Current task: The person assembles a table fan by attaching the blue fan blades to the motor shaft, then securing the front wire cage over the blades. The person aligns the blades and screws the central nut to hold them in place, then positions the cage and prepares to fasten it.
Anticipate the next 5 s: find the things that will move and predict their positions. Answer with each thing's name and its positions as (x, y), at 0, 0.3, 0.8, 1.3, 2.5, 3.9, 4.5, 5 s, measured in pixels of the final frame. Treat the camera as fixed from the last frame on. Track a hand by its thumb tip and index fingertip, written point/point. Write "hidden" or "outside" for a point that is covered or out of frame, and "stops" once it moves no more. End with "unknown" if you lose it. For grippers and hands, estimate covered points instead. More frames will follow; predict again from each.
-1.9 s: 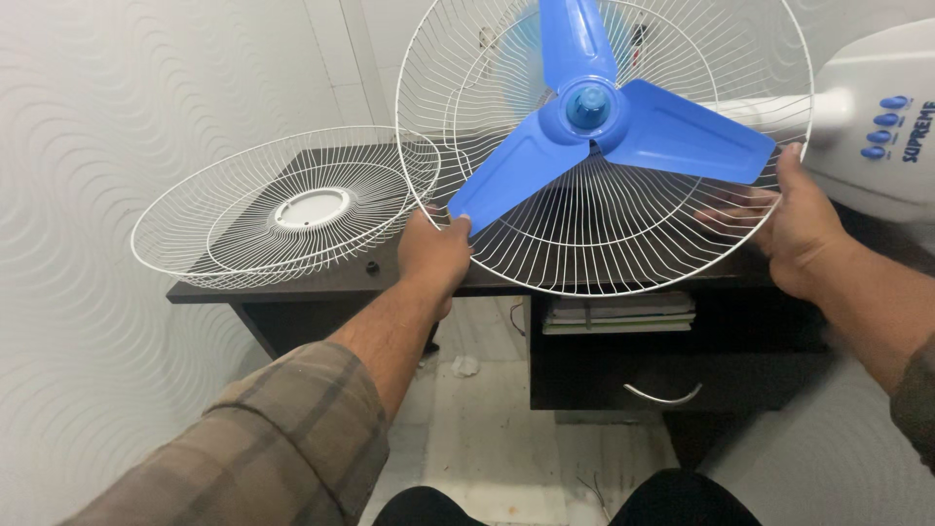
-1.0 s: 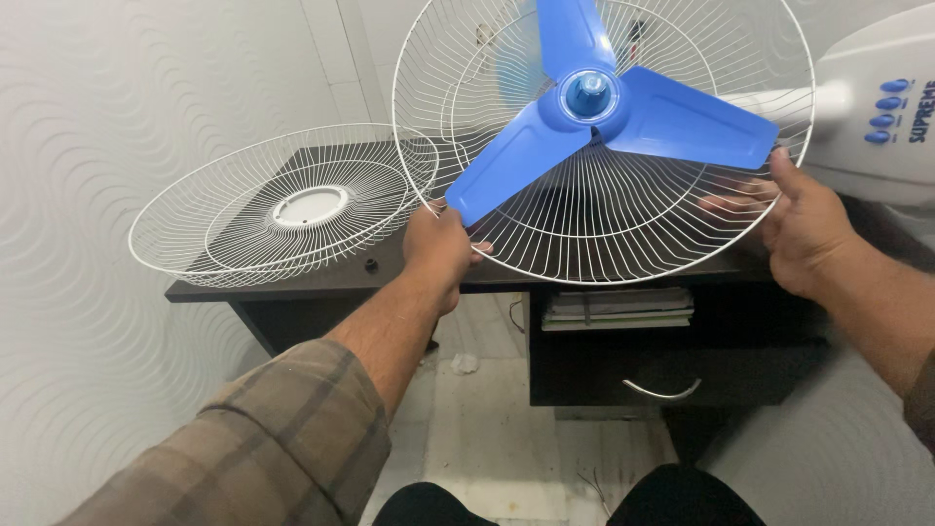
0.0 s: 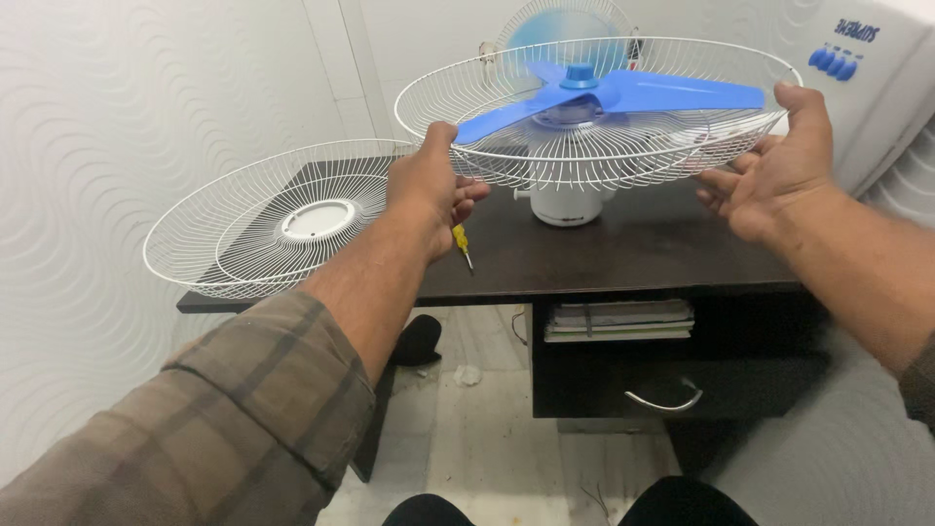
white front wire cage: (318, 219) (318, 219) (318, 219) (318, 219) (318, 219) (257, 163) (331, 89) (389, 57)
left hand: (447, 131)/(454, 162) (446, 115)/(452, 153) (434, 112)/(429, 145) (322, 114)/(335, 143) (203, 181)/(237, 200) (255, 208)/(263, 216) (277, 126)/(298, 146) (297, 123)/(330, 157)
right hand: (783, 85)/(734, 129) (786, 76)/(730, 119) (828, 52)/(803, 87) (803, 65)/(786, 65) (487, 96)/(416, 165) (776, 167)/(714, 198) (866, 109)/(835, 130) (832, 61)/(841, 63)

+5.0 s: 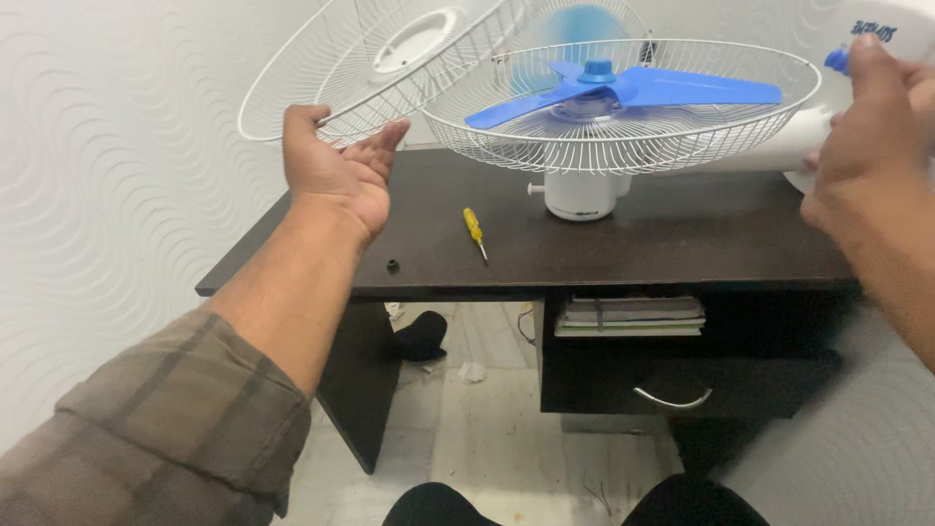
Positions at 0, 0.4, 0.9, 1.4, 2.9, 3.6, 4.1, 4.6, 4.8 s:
table fan with blue blades and rear wire guard: (595, 96) (595, 96) (595, 96) (595, 96) (607, 108) (599, 113) (607, 111) stops
white front wire cage: (415, 42) (295, 152) (339, 203) (355, 200) stops
left hand: (321, 106)/(350, 144) (270, 192)/(291, 197) (317, 232)/(322, 239) (329, 229)/(329, 254) (491, 237)/(484, 214) (475, 230)/(491, 234) (428, 221)/(438, 226) (393, 227)/(407, 236) (352, 227)/(379, 251)
right hand: (870, 55)/(877, 60) (859, 154)/(802, 203) (834, 159)/(778, 207) (822, 166)/(772, 209) (727, 220)/(725, 208) (735, 201)/(712, 229) (772, 179)/(747, 204) (851, 157)/(875, 173) (838, 172)/(832, 203)

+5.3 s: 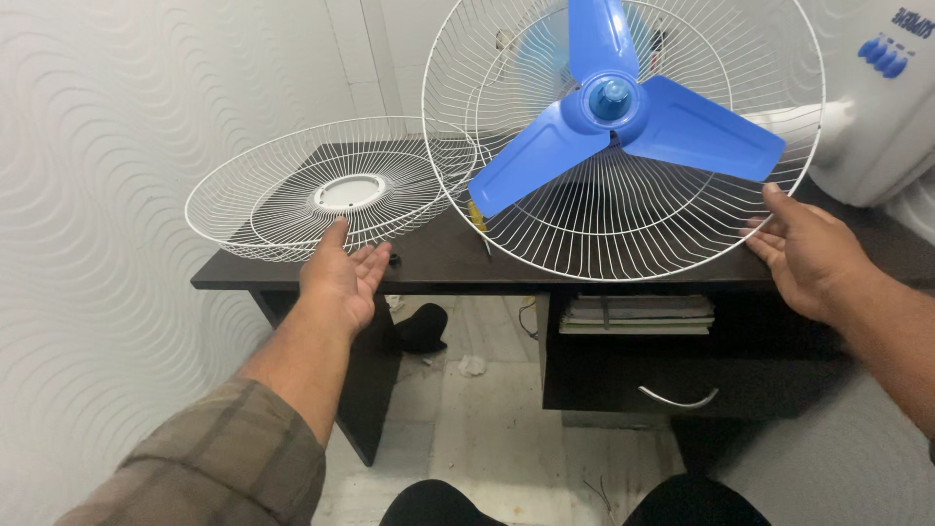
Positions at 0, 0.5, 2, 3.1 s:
white front wire cage: (348, 193) (335, 185) (309, 188) (329, 200)
left hand: (338, 220)/(346, 234) (339, 232)/(346, 238) (338, 237)/(348, 240) (258, 234)/(285, 268)

